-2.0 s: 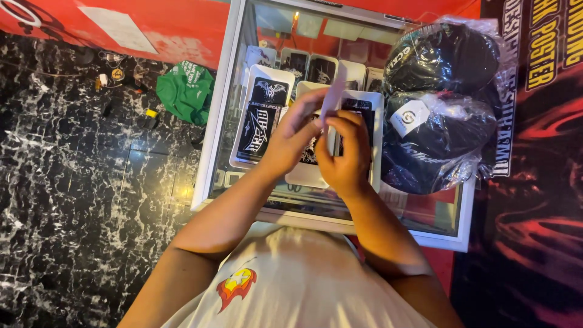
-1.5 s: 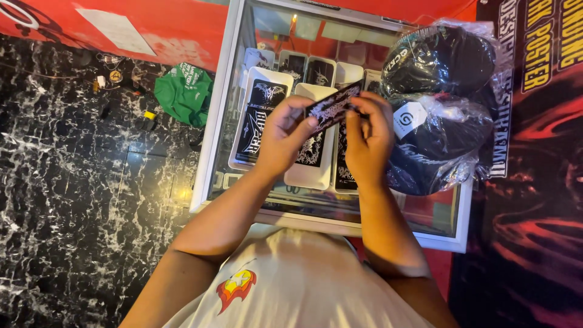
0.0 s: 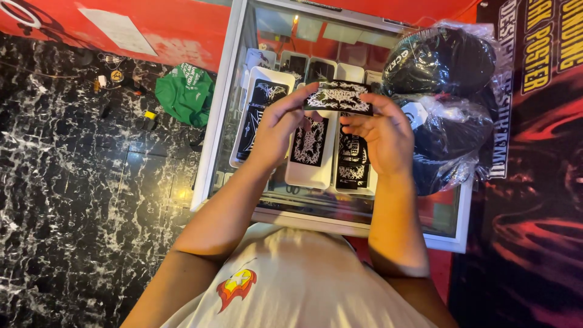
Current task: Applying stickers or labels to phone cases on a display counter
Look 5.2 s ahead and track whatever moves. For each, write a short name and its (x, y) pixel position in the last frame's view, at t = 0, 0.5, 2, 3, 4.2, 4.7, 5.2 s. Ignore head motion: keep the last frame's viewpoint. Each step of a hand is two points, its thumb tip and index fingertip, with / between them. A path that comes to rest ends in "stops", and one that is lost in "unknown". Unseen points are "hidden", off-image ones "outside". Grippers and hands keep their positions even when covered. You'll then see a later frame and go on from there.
black sticker with ornate white logo: (338, 97) (338, 100) (328, 112) (325, 106) (336, 104) (333, 106) (332, 108)
left hand: (300, 113)/(314, 90) (307, 108)/(309, 95) (309, 106)/(305, 82) (316, 144)/(338, 116) (305, 108)/(299, 82) (287, 90)/(309, 95) (307, 104)/(298, 85)
right hand: (369, 120)/(362, 99) (370, 113)/(365, 102) (340, 123)/(344, 115) (334, 129)/(332, 119) (361, 114)/(377, 94) (360, 111)/(352, 120) (354, 122)/(375, 92)

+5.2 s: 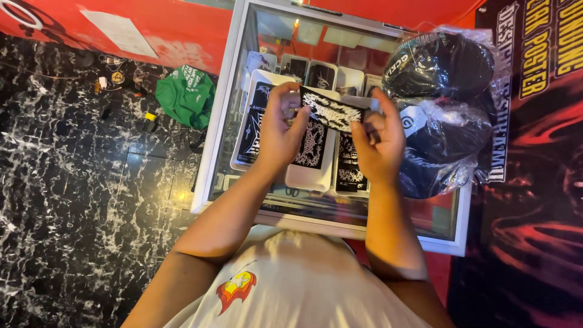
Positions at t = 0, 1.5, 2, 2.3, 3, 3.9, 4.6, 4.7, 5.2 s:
black sticker with ornate white logo: (332, 110) (322, 123) (319, 131) (311, 135) (301, 137) stops
black sticker with bold lightning lettering: (251, 135) (251, 135) (251, 135) (251, 135) (207, 133) (285, 93) (274, 83) (241, 75) (278, 77)
left hand: (308, 106)/(299, 87) (289, 102)/(302, 91) (306, 96)/(306, 83) (253, 119)/(280, 103) (265, 116)/(267, 102) (295, 102)/(295, 81) (309, 121)/(304, 88) (310, 123)/(309, 89) (292, 103)/(296, 99)
right hand: (355, 124)/(375, 94) (348, 122)/(362, 92) (333, 141)/(329, 131) (321, 142)/(320, 133) (304, 134)/(301, 124) (331, 119)/(337, 119) (330, 122)/(323, 122) (309, 130)/(308, 100) (332, 112)/(332, 108)

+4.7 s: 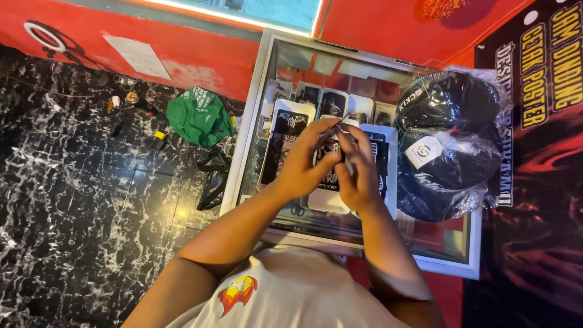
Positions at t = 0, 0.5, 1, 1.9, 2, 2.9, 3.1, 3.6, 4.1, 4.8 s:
black sticker with bold lightning lettering: (333, 130) (351, 128) (345, 126) (342, 128) (339, 127) (339, 135) (344, 131) stops
left hand: (342, 153)/(341, 123) (323, 134)/(327, 131) (321, 133)/(321, 122) (339, 146)/(343, 124) (318, 137)/(324, 124) (319, 131)/(322, 109) (310, 125)/(327, 120) (329, 136)/(330, 126) (321, 137)/(318, 102) (325, 138)/(327, 115)
right hand: (338, 159)/(337, 132) (356, 142)/(357, 138) (361, 139)/(379, 122) (325, 166)/(334, 134) (336, 154)/(346, 140) (347, 148)/(342, 139) (356, 147)/(355, 141) (364, 144)/(381, 121) (362, 148)/(367, 128) (358, 144)/(356, 138)

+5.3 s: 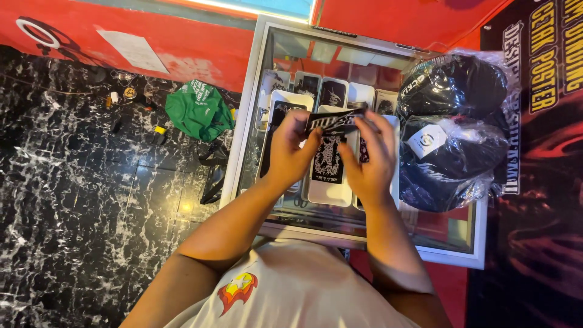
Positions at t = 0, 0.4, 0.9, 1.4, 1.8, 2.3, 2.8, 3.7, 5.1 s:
black sticker with bold lightning lettering: (334, 121) (356, 128) (336, 126) (343, 126) (340, 122) (340, 127) (344, 134) (354, 125) (355, 131)
left hand: (319, 130)/(316, 122) (348, 169)/(355, 136) (317, 126)/(321, 119) (323, 128)/(323, 117) (315, 122)/(324, 121) (313, 121)/(323, 123) (323, 131)/(324, 120) (342, 153)/(346, 122) (338, 153)/(346, 133)
right hand: (341, 141)/(357, 117) (374, 128)/(343, 135) (356, 142)/(382, 110) (369, 137)/(375, 130) (368, 145)/(358, 124) (370, 136)/(357, 126) (368, 134)/(372, 124) (368, 134)/(351, 128) (364, 137)/(356, 146)

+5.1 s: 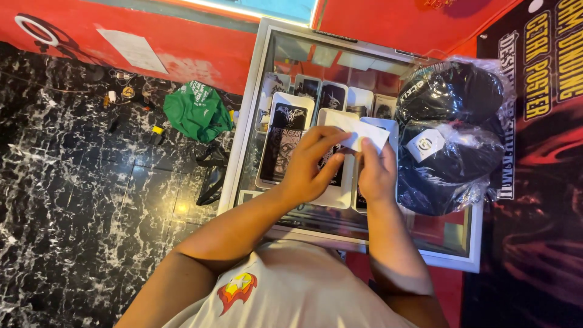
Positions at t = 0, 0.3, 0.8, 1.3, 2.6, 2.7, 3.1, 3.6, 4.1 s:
black sticker with bold lightning lettering: (357, 133) (339, 120) (341, 131) (345, 126) (353, 125) (355, 122) (341, 126) (352, 135) (334, 157)
left hand: (340, 154)/(349, 135) (334, 142)/(334, 118) (324, 131)/(329, 125) (324, 131)/(319, 96) (353, 163)/(354, 140) (357, 167)/(358, 147) (331, 136)/(335, 115) (324, 126)/(329, 116) (284, 139)/(296, 133)
right hand: (365, 139)/(357, 149) (336, 160)/(340, 123) (360, 139)/(365, 137) (369, 139)/(373, 124) (347, 146)/(342, 135) (361, 144)/(349, 151) (326, 161)/(338, 123) (360, 139)/(365, 123) (339, 150)/(345, 134)

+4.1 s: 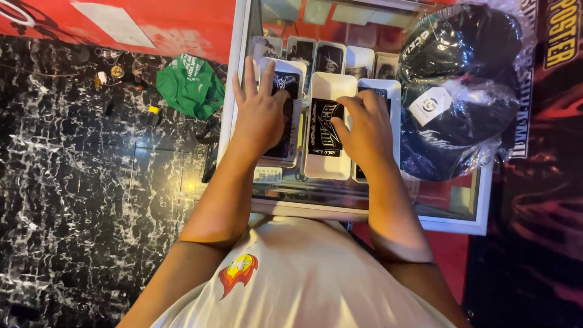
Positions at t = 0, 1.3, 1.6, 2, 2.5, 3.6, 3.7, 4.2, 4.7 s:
gray Metalgear sticker: (283, 122) (333, 91) (321, 91) (319, 100) (324, 97) (339, 88) (334, 88) (335, 93) (333, 94)
left hand: (274, 109)/(287, 102) (321, 107)/(331, 86) (309, 97)/(319, 82) (302, 95)/(313, 75) (323, 102)/(323, 86) (326, 104)/(324, 83) (327, 105)/(326, 84) (316, 97)/(321, 91) (335, 116)/(339, 104)
right hand: (334, 118)/(340, 100) (323, 126)/(325, 101) (320, 120)/(323, 98) (348, 112)/(344, 93) (338, 110)/(337, 98) (351, 104)/(377, 73) (346, 103)/(354, 88) (356, 99)/(346, 92) (342, 112)/(333, 97)

